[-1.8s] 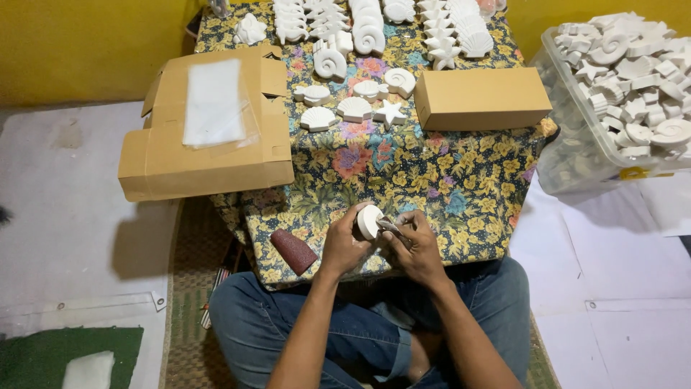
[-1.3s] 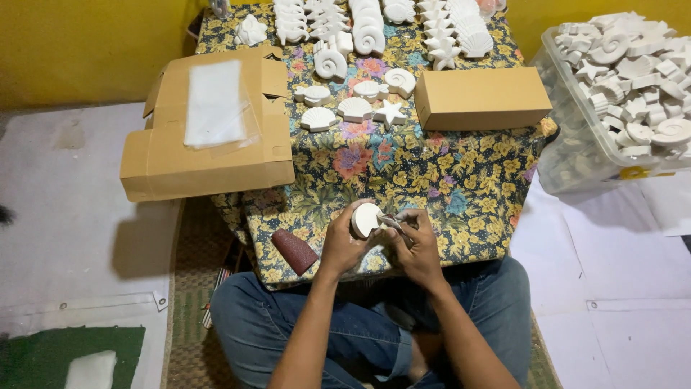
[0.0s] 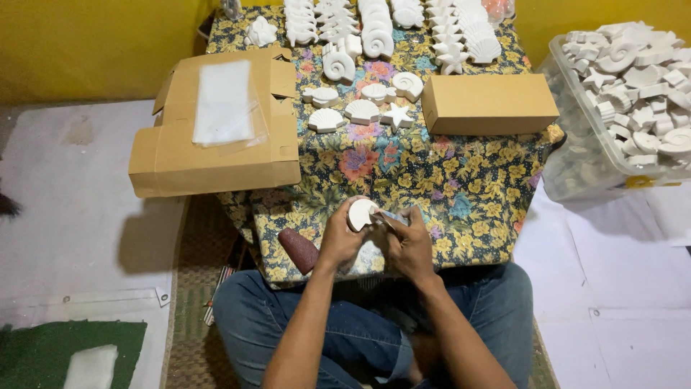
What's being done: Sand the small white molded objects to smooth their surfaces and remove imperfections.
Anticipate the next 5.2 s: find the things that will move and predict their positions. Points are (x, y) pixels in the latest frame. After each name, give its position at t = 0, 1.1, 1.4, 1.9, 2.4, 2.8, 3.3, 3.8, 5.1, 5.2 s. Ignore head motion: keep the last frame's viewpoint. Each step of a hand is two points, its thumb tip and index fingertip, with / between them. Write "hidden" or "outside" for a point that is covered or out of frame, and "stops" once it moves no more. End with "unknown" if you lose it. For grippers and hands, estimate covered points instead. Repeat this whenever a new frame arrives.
left hand: (374, 230)/(369, 202) (376, 228)/(367, 202) (376, 231)/(368, 202) (373, 234)/(373, 204) (373, 236)/(372, 205) (379, 236)/(372, 205) (378, 236)/(374, 205) (374, 228)/(376, 200) (376, 234)/(378, 205) (388, 236)/(378, 205)

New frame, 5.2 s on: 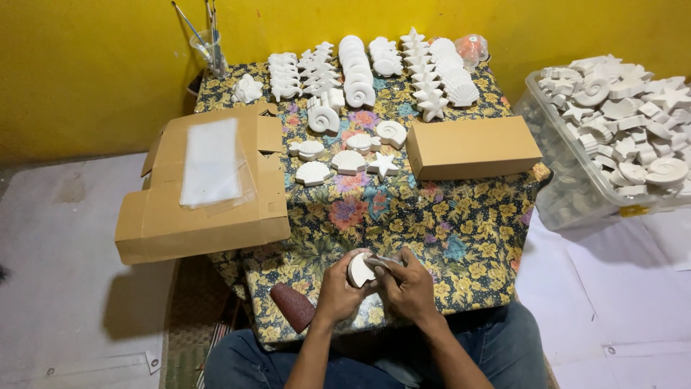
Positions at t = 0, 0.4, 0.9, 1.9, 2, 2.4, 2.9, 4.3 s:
right hand: (380, 270)/(378, 257) (382, 272)/(376, 260) (382, 268)/(375, 266) (380, 262)/(378, 263) (374, 264)/(370, 261) (384, 260)/(379, 262) (381, 271)/(377, 270) (373, 276)/(363, 270)

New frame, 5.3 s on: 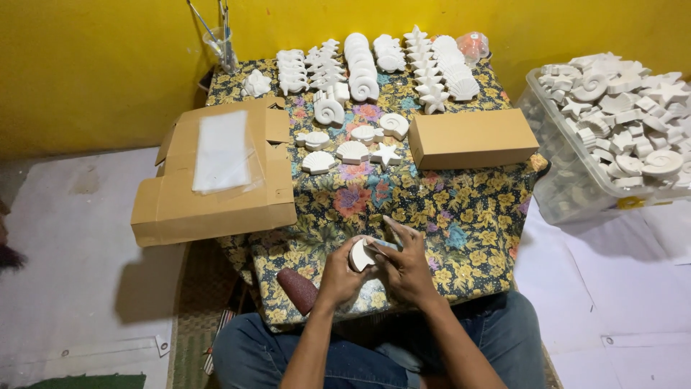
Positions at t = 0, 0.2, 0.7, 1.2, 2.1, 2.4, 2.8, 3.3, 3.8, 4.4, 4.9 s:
dusty folded sandpaper: (381, 245) (376, 255) (380, 246) (384, 250) (377, 246) (372, 257) (381, 247) (378, 253) (372, 252) (372, 246) (382, 247)
right hand: (380, 255)/(371, 250) (372, 266)/(363, 260) (376, 255)/(367, 250) (387, 259)/(375, 255) (377, 255)/(366, 250) (368, 268)/(360, 262) (382, 255)/(372, 250) (376, 262)/(368, 258) (369, 263)/(359, 256) (369, 258)/(359, 251) (381, 254)/(374, 249)

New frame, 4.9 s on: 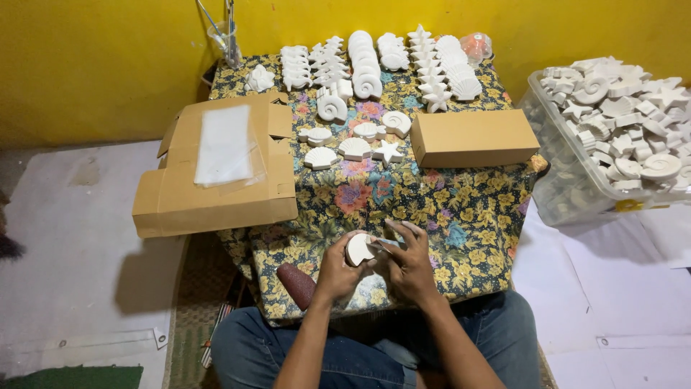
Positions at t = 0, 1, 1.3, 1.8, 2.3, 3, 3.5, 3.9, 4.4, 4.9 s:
left hand: (374, 266)/(366, 237) (370, 259)/(366, 233) (372, 264)/(365, 235) (369, 261)/(362, 233) (369, 262)/(363, 234) (373, 266)/(369, 236) (372, 263)/(364, 236) (375, 265)/(363, 234) (375, 262)/(362, 231) (374, 258)/(359, 220)
right hand: (383, 252)/(376, 247) (372, 257)/(362, 251) (382, 255)/(372, 249) (382, 254)/(372, 246) (381, 257)/(371, 251) (378, 253)/(371, 247) (381, 257)/(370, 253) (394, 244)/(385, 233) stops

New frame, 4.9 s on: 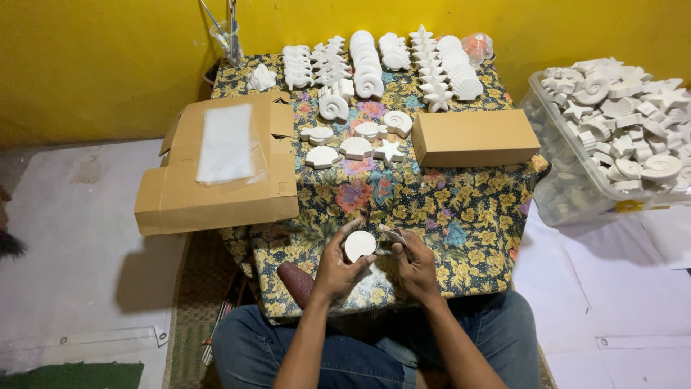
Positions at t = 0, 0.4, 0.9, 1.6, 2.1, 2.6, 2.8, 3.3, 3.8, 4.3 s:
dusty folded sandpaper: (394, 237) (395, 235) (400, 231) (410, 227) (402, 239) (404, 240) (406, 240) stops
left hand: (375, 256)/(361, 218) (377, 264)/(366, 219) (375, 266)/(376, 228) (378, 267)/(358, 212) (377, 265)/(363, 226) (371, 260)/(357, 223) stops
right hand: (398, 239)/(387, 229) (397, 242)/(391, 224) (367, 260)/(396, 211) (389, 229)/(400, 214) (397, 243)/(392, 236) (393, 246)/(391, 248) (396, 242)/(394, 244) (399, 240)/(399, 238) (400, 242)/(402, 240) (400, 244)/(415, 244)

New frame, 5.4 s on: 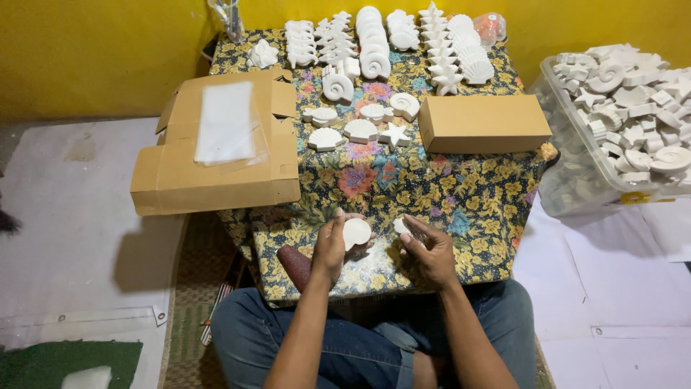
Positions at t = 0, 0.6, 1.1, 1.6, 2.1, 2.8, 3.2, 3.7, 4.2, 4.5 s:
dusty folded sandpaper: (404, 228) (404, 228) (404, 228) (402, 227) (402, 226) (404, 226) (407, 224) (419, 227) (411, 238) (408, 241)
left hand: (338, 208)/(361, 217) (336, 210)/(361, 216) (343, 210)/(364, 217) (355, 216)/(363, 216) (377, 247)/(359, 214) (370, 243)/(356, 215) stops
right hand: (403, 236)/(409, 214) (404, 235)/(408, 214) (403, 236)/(407, 215) (405, 234)/(408, 215) (408, 232)/(406, 215) (407, 234)/(407, 210) (408, 232)/(405, 218) (414, 233)/(415, 214) (418, 234)/(432, 206) (413, 238)/(417, 220)

